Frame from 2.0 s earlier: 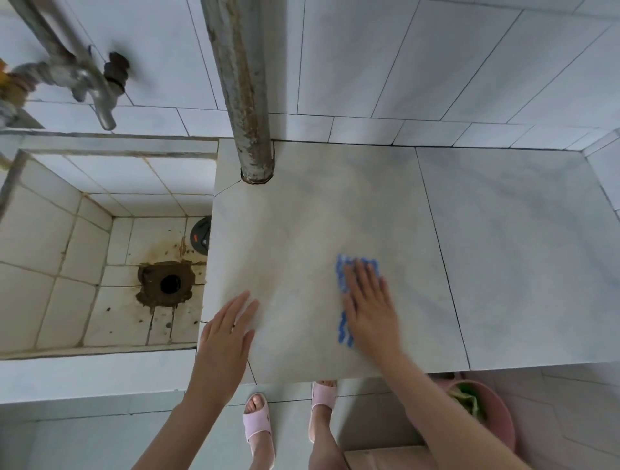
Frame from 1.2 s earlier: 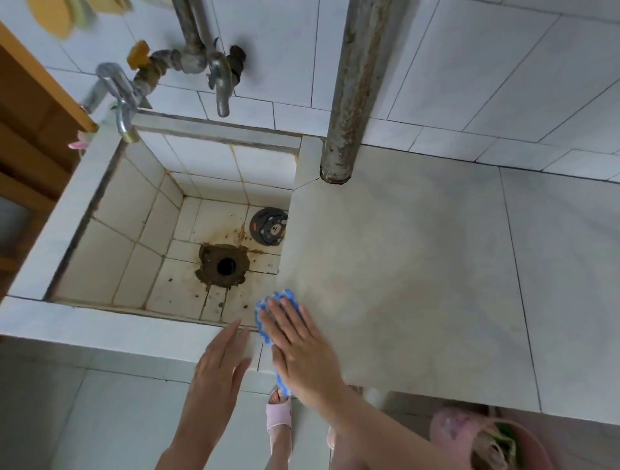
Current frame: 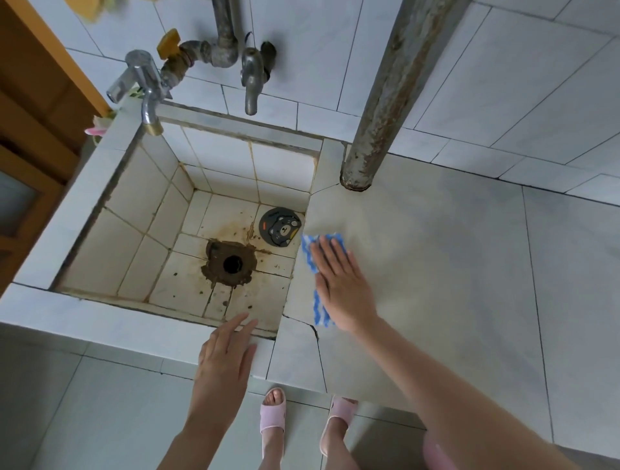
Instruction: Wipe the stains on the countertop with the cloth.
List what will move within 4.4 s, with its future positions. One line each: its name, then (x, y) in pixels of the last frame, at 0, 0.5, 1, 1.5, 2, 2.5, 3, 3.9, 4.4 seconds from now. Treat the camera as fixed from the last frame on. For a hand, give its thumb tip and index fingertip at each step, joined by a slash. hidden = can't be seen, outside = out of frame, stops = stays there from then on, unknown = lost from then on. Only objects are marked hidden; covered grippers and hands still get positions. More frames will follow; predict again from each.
blue and white wavy-striped cloth: (325, 278) (319, 214) (313, 317) (322, 315) (323, 309) (348, 285) (340, 247) (327, 268) (304, 332)
left hand: (253, 340)/(257, 325) (290, 321)/(293, 302) (283, 333)/(290, 313) (321, 375)/(322, 346) (325, 344)/(325, 342) (339, 270)/(350, 263) (331, 216)/(335, 215) (290, 305)/(292, 287) (256, 348)/(234, 323)
right hand: (324, 271)/(319, 247) (311, 208)/(314, 181) (316, 305)/(310, 273) (352, 360)/(343, 348) (358, 337)/(358, 339) (379, 270)/(378, 267) (366, 218)/(365, 218) (320, 270)/(321, 257) (299, 327)/(301, 301)

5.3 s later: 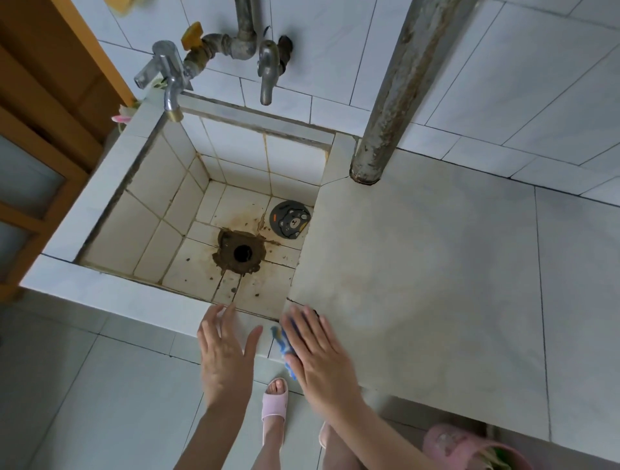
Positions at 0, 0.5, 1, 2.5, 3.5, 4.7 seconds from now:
blue and white wavy-striped cloth: (298, 347) (438, 314) (361, 353) (319, 218) (363, 217) (431, 334)
left hand: (259, 327)/(233, 307) (259, 327)/(234, 308) (269, 323)/(252, 301) (306, 305)/(308, 289) (314, 283)/(314, 269) (331, 289)/(336, 260)
right hand: (288, 348)/(288, 314) (430, 317)/(444, 305) (354, 353)/(364, 328) (317, 221)/(316, 202) (361, 221)/(362, 210) (420, 341)/(436, 309)

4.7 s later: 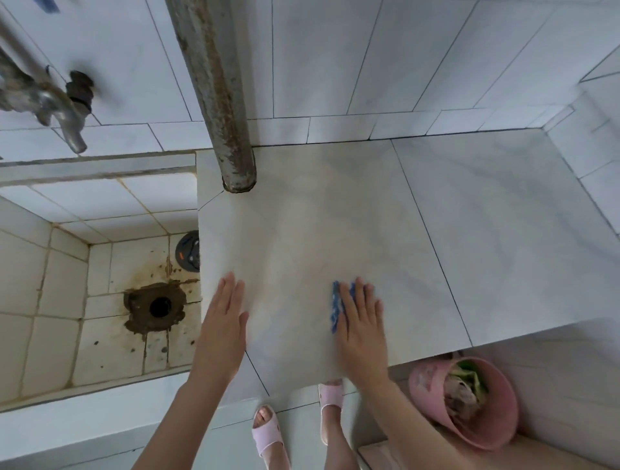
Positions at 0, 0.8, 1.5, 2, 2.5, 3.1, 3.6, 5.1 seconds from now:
blue and white wavy-striped cloth: (351, 305) (378, 322) (383, 249) (363, 216) (281, 218) (338, 178) (300, 155) (317, 173)
left hand: (244, 308)/(238, 278) (262, 300)/(259, 273) (263, 264)/(256, 238) (256, 263)/(255, 235) (258, 267)/(256, 239) (257, 260)/(256, 237) (277, 233)/(261, 212) (290, 235)/(277, 208)
right hand: (344, 316)/(347, 281) (367, 332)/(375, 304) (372, 253)/(378, 234) (355, 221)/(356, 202) (277, 219)/(273, 209) (324, 180)/(323, 177) (295, 162)/(294, 147) (318, 179)/(307, 165)

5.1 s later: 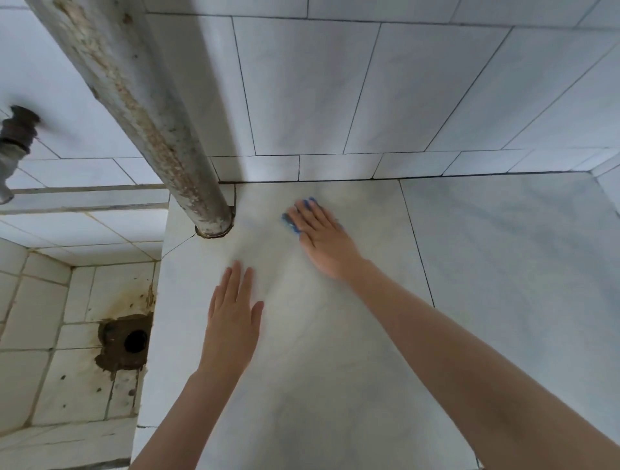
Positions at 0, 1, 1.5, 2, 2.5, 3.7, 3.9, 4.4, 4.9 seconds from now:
blue and white wavy-striped cloth: (304, 218) (324, 284) (452, 288) (403, 311) (373, 380) (517, 417) (411, 402) (503, 331) (387, 265)
left hand: (261, 297)/(249, 263) (278, 305)/(272, 273) (292, 326)/(285, 294) (298, 330)/(290, 295) (315, 347)/(302, 314) (333, 357)/(327, 325) (327, 354)/(322, 329) (347, 336)/(344, 305) (359, 304)/(341, 277)
right hand: (304, 228)/(295, 208) (312, 296)/(308, 271) (439, 293)/(443, 275) (398, 325)/(393, 297) (365, 398)/(365, 358) (510, 434)/(507, 396) (404, 418)/(398, 377) (489, 339)/(492, 312) (387, 281)/(377, 260)

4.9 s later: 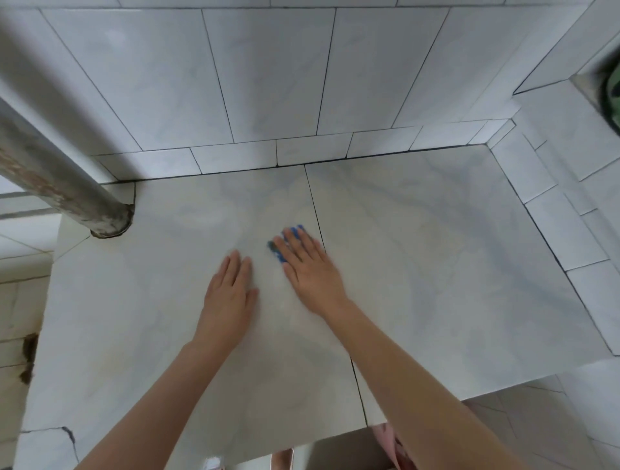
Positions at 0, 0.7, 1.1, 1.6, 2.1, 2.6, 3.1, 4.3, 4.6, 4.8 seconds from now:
blue and white wavy-striped cloth: (291, 247) (285, 201) (363, 172) (301, 176) (345, 169) (411, 160) (468, 154) (513, 212) (421, 226) (404, 254)
left hand: (254, 287)/(243, 263) (272, 256)/(265, 246) (276, 256)/(267, 243) (278, 254)/(267, 236) (278, 254)/(267, 229) (324, 239)/(306, 218) (337, 236)/(314, 217) (336, 243)/(323, 217) stops
right hand: (289, 262)/(284, 244) (280, 213)/(274, 189) (354, 179)/(355, 159) (295, 187)/(294, 166) (340, 178)/(341, 157) (407, 169)/(408, 148) (459, 162)/(464, 145) (509, 220)/(515, 201) (418, 236)/(411, 219) (404, 270)/(396, 243)

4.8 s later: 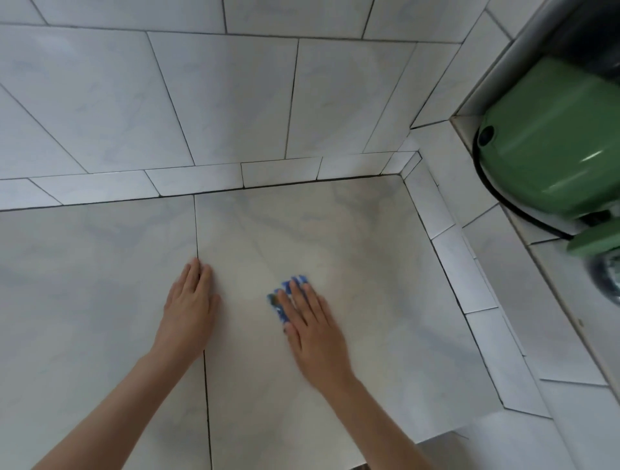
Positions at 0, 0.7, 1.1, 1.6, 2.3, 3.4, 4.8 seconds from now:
blue and white wavy-striped cloth: (292, 300) (317, 330) (411, 310) (338, 361) (439, 374) (404, 423) (368, 362)
left hand: (214, 291)/(205, 262) (224, 310)/(218, 280) (224, 316)/(220, 284) (226, 329)/(224, 296) (228, 332)/(224, 298) (229, 343)/(227, 307) (206, 352)/(207, 318)
right hand: (290, 319)/(285, 287) (306, 349)/(308, 316) (402, 322)/(410, 295) (327, 380)/(332, 344) (424, 387)/(440, 356) (386, 446)/(393, 405) (357, 373)/(369, 341)

